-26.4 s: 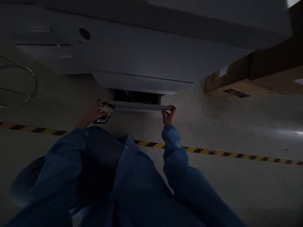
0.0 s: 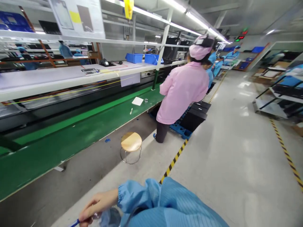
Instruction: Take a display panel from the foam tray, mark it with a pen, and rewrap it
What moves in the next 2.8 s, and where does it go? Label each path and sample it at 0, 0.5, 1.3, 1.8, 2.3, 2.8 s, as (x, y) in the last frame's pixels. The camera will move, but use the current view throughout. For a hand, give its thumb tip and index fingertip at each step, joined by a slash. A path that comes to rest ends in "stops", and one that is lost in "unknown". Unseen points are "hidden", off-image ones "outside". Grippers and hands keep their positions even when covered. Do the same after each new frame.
blue marker pen: (77, 223) outside hidden hidden hidden hidden
right hand: (77, 226)/(82, 225) outside/(5, 206) unknown

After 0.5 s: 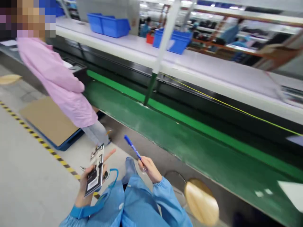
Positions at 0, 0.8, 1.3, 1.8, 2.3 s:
display panel with barcode label and flex cable: (95, 172) (16, 146) outside outside outside
blue marker pen: (134, 149) (48, 119) (8, 118) (39, 124) outside
left hand: (94, 165)/(98, 165) (11, 144)/(25, 141) outside outside outside
right hand: (141, 155)/(141, 165) (51, 118)/(64, 127) (11, 118)/(30, 128) (26, 129)/(40, 140) outside

